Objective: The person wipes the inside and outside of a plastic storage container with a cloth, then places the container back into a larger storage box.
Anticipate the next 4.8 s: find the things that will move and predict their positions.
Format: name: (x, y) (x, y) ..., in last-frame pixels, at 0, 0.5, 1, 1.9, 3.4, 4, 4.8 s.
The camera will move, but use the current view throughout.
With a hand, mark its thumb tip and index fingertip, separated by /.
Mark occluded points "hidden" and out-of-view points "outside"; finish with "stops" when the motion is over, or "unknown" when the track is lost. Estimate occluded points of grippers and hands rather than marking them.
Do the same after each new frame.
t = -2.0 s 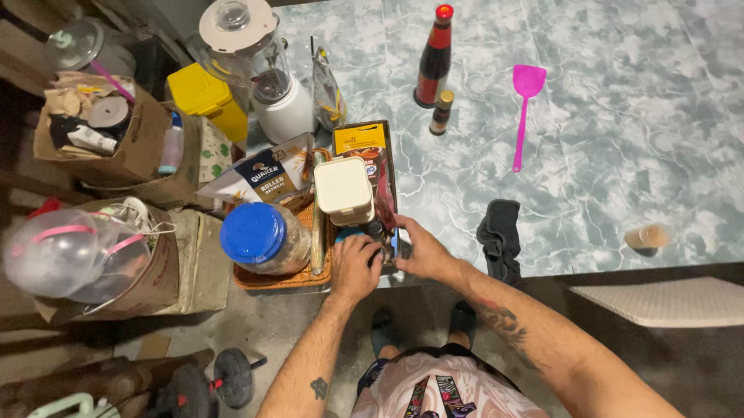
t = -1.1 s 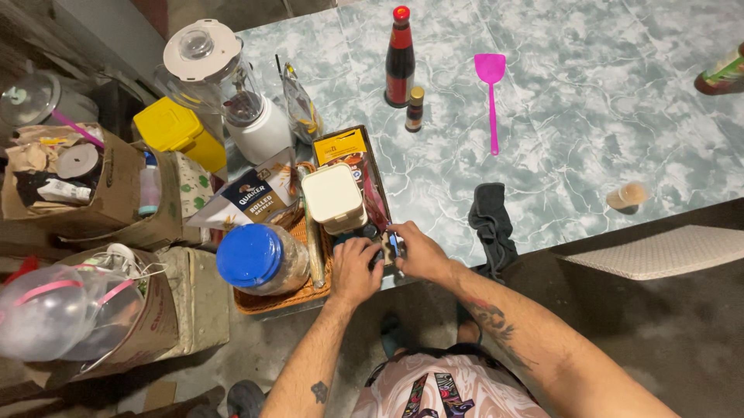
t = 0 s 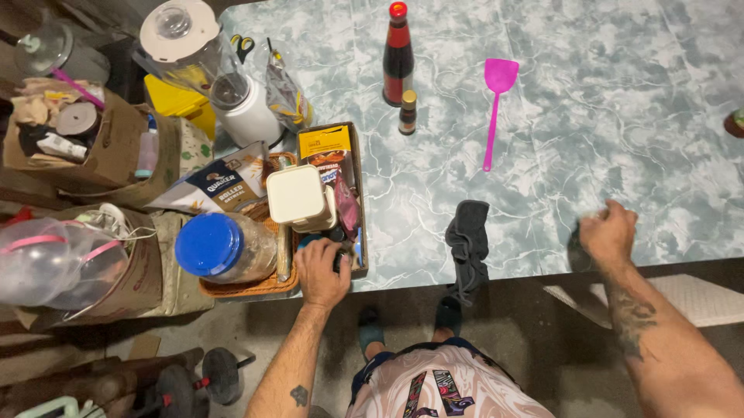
small toothpick jar: (469, 242) (333, 246) (291, 248) (303, 245) stops
dark gray cloth: (468, 244) (468, 244) (468, 244) (468, 231) (444, 246) (554, 225) (465, 233)
left hand: (346, 258)/(339, 245) (320, 262)/(308, 252) (307, 265)/(286, 243) (382, 277)/(375, 280) (420, 246)/(413, 253) (467, 238)/(459, 245) (444, 263)/(439, 249)
right hand: (588, 222)/(608, 203) (346, 261)/(336, 233) (299, 269)/(289, 241) (459, 263)/(471, 232) (452, 284)/(423, 265) (541, 260)/(534, 226) (470, 257)/(457, 243)

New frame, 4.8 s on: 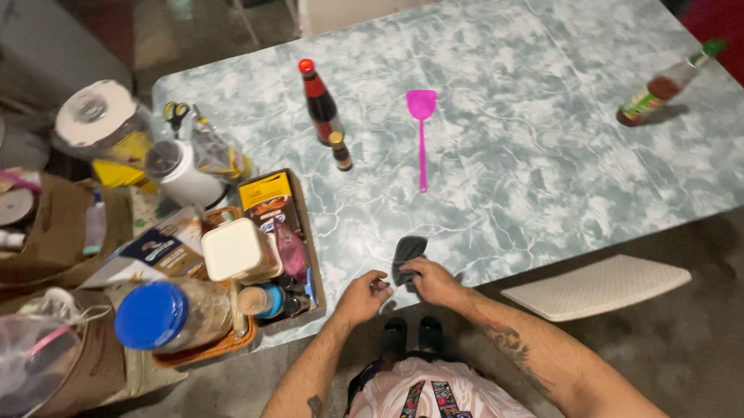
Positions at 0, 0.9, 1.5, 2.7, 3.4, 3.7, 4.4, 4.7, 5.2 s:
dark gray cloth: (408, 258) (345, 315) (340, 336) outside outside outside outside outside outside
pink fly swatter: (422, 129) (417, 131) (428, 202) (30, 395) (11, 248) (2, 225) outside outside outside
left hand: (391, 291)/(386, 278) (339, 314)/(335, 302) (336, 327)/(334, 313) outside outside outside outside outside outside
right hand: (418, 279)/(403, 269) (414, 197)/(414, 186) (414, 266)/(416, 257) outside (50, 274)/(59, 268) (43, 245)/(47, 239) outside (10, 230)/(16, 209) outside

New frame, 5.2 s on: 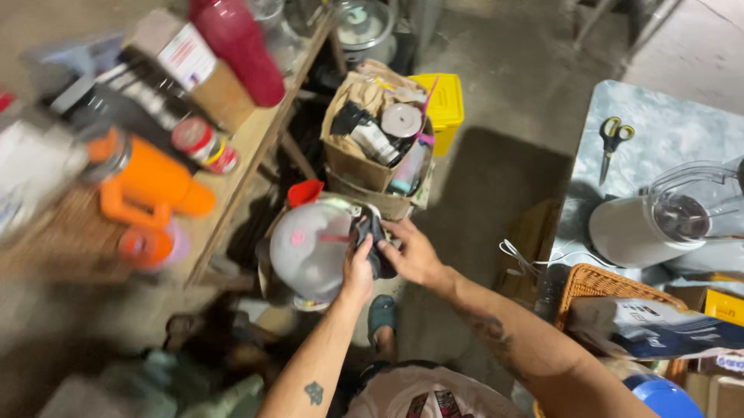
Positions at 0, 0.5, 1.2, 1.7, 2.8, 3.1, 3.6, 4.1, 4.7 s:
dark gray cloth: (372, 242) (345, 326) outside outside (183, 388) (190, 386) outside outside outside
left hand: (368, 237)/(366, 221) (333, 329)/(336, 302) outside/(301, 402) outside outside outside outside outside outside
right hand: (387, 244)/(385, 229) (351, 327)/(339, 306) outside/(314, 378) (289, 401)/(276, 416) (166, 383)/(163, 378) (184, 377)/(175, 373) outside outside outside

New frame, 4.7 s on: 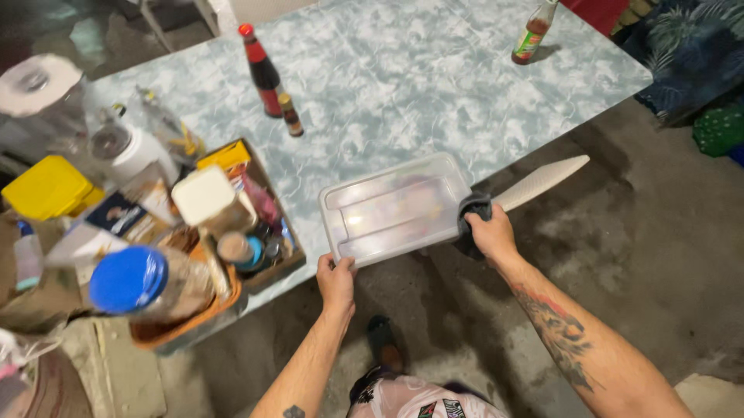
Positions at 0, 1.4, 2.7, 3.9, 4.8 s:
dark gray cloth: (472, 223) (368, 188) (364, 198) (384, 221) (364, 195)
clear lidded plastic storage container: (399, 210) (384, 170) (386, 176) (386, 170) (386, 170)
left hand: (350, 258)/(343, 256) (356, 233)/(322, 210) (355, 238)/(330, 202) (376, 221)/(365, 222) (339, 210)/(325, 196)
right hand: (468, 213)/(476, 207) (371, 231)/(343, 217) (368, 240)/(344, 219) (399, 212)/(385, 199) (380, 188)/(380, 166)

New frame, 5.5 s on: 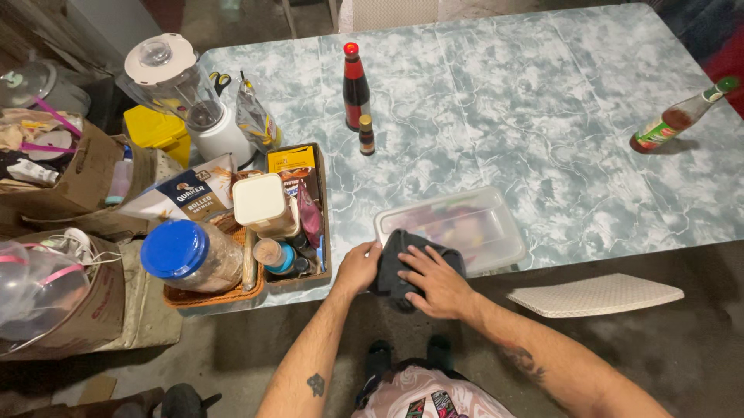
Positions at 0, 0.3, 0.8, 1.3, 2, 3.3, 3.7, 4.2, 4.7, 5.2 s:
dark gray cloth: (416, 265) (402, 269) (420, 269) (469, 237) (435, 241) (449, 270) (490, 254) (399, 219) (420, 216) (480, 213)
clear lidded plastic storage container: (451, 236) (443, 242) (444, 244) (446, 246) (443, 245) (441, 244) (437, 242) stops
left hand: (376, 245)/(375, 245) (374, 244)/(373, 244) (374, 237)/(377, 241) (377, 239)/(375, 243) (374, 240)/(373, 244) (374, 241)/(375, 239) (375, 243)/(372, 240) (394, 268)/(361, 228) stops
right hand: (411, 298)/(401, 274) (395, 299)/(382, 272) (425, 283)/(424, 253) (423, 235)/(458, 210) (421, 248)/(410, 229) (454, 304)/(433, 282) (501, 272)/(493, 261) (414, 228)/(404, 211) (405, 239)/(406, 213) (454, 216)/(472, 207)

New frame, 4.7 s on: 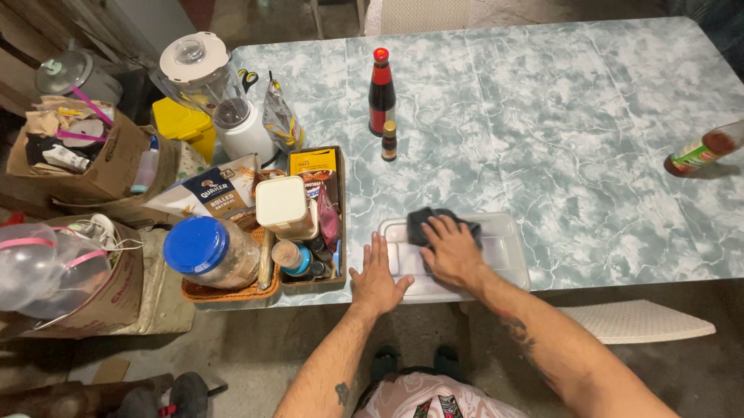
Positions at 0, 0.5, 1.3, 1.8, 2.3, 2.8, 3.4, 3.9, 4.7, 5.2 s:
dark gray cloth: (439, 229) (501, 229) (464, 230) (437, 256) (495, 268) (502, 248) (486, 264) (443, 284) (524, 286) (439, 291)
left hand: (412, 280)/(379, 236) (411, 280)/(380, 236) (410, 280)/(377, 238) (407, 263)/(382, 234) (405, 268)/(381, 239) (423, 292)/(394, 239) (410, 310)/(391, 238) (408, 311)/(392, 240) (408, 295)/(392, 241) (395, 263)/(391, 237)
right hand: (422, 252)/(425, 225) (474, 231)/(493, 222) (449, 249)/(457, 221) (413, 287)/(418, 260) (471, 295)/(476, 269) (470, 261)/(483, 236) (485, 295)/(473, 278) (427, 309)/(426, 294) (539, 284)/(532, 269) (389, 318)/(387, 291)

